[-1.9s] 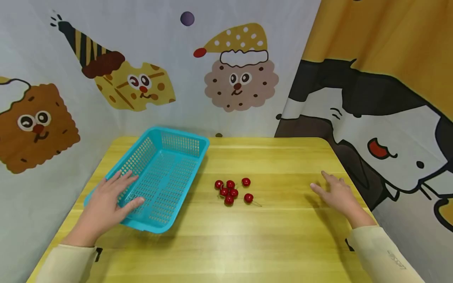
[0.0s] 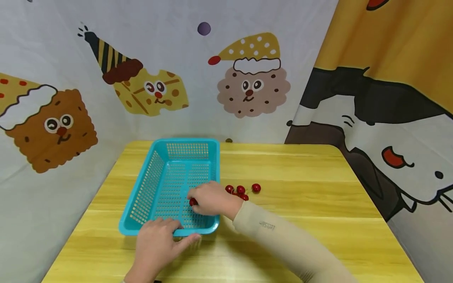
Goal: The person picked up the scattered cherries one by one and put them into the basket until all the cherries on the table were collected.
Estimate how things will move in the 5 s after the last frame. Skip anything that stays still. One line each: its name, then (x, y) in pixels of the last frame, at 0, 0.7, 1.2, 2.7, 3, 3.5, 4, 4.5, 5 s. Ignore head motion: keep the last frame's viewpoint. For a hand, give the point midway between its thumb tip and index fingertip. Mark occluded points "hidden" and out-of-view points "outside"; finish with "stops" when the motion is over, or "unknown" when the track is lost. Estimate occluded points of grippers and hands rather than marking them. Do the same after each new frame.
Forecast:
red cherry: (193, 202) (198, 211) (202, 218) stops
red cherry: (256, 188) (256, 188) hidden (200, 175) (185, 198) hidden hidden hidden hidden
right hand: (191, 205) (192, 207) (228, 168) (195, 177) (180, 202) (189, 210) (192, 207) (191, 209) (183, 199)

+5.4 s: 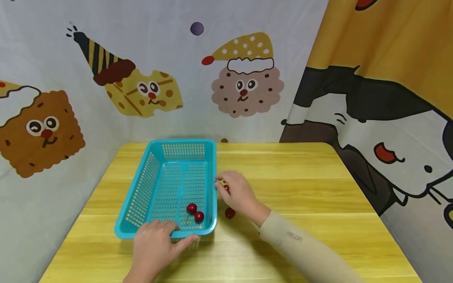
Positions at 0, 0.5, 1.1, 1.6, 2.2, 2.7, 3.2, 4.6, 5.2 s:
red cherry: hidden hidden hidden hidden (186, 193) hidden hidden hidden (188, 217)
right hand: (215, 183) (230, 208) (238, 202) (246, 197) (182, 196) (181, 210) (184, 212) (182, 217) (176, 207)

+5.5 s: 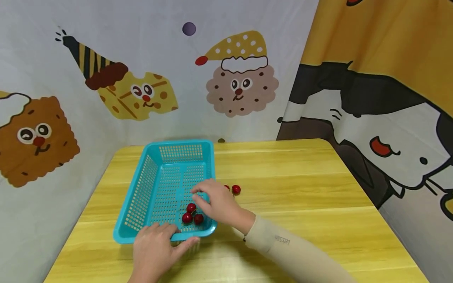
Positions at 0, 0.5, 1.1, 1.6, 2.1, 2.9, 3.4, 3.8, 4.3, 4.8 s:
red cherry: (230, 213) (230, 213) (230, 213) (230, 213) (230, 215) (192, 198) (193, 202) (196, 206) (200, 211) (200, 211)
right hand: (192, 196) (226, 190) (236, 204) (235, 207) (227, 217) (189, 200) (191, 203) (190, 199) (222, 179) (225, 193)

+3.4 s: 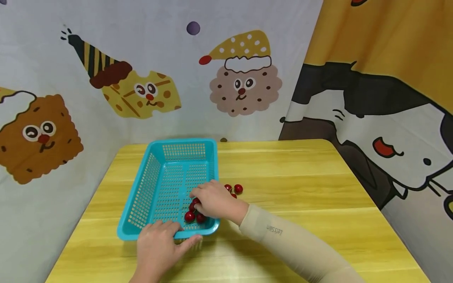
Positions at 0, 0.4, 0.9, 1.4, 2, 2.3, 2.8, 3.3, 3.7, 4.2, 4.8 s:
red cherry: (196, 201) (199, 205) (203, 209) stops
red cherry: (239, 189) (239, 189) hidden hidden hidden hidden hidden (188, 209) (192, 226) stops
right hand: (193, 202) (192, 198) (224, 178) (228, 192) (235, 189) (243, 192) (212, 183) (182, 213) (181, 210) (210, 186) (222, 189)

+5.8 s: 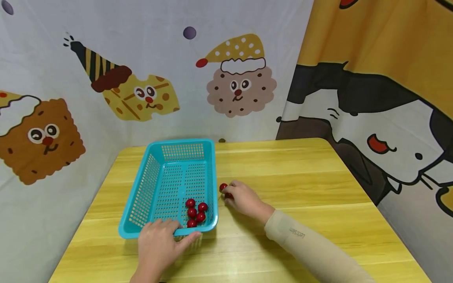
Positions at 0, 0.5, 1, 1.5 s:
red cherry: (229, 196) (236, 184) (191, 196) (197, 199)
right hand: (225, 197) (230, 187) (184, 198) (212, 165)

